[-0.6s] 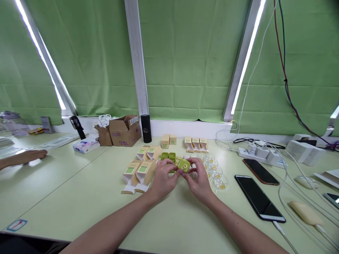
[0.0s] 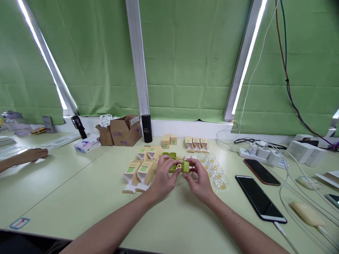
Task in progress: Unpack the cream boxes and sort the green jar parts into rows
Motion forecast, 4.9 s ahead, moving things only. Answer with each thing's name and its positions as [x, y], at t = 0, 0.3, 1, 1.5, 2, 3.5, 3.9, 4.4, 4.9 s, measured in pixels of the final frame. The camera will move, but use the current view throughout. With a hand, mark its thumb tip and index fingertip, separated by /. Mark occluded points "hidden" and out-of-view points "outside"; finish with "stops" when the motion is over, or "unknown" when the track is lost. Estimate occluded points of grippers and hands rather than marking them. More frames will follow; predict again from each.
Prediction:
green square jar part: [185, 167] [185, 167] [184, 168] [184, 168] [184, 164] [184, 172] [184, 171] [183, 170] [179, 165]
left hand: [180, 169]/[181, 165] [179, 168]/[181, 165] [178, 168]/[179, 170] [178, 169]/[179, 169] [180, 171]/[180, 161] [183, 175]/[186, 165] [181, 174]/[185, 164] [181, 173]/[184, 163] [176, 168]/[179, 158]
right hand: [185, 173]/[186, 162] [185, 173]/[186, 162] [183, 174]/[183, 162] [183, 174]/[183, 162] [186, 169]/[186, 157] [190, 170]/[185, 172] [189, 169]/[185, 174] stops

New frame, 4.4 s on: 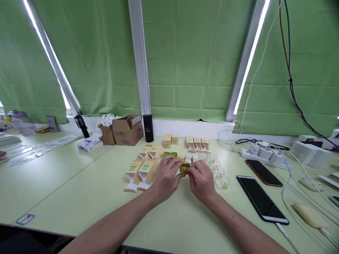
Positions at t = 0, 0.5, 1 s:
green square jar part: [184, 169] [180, 165] [172, 156]
left hand: [182, 172]/[186, 163] [178, 168]/[181, 158] [172, 160]/[171, 150]

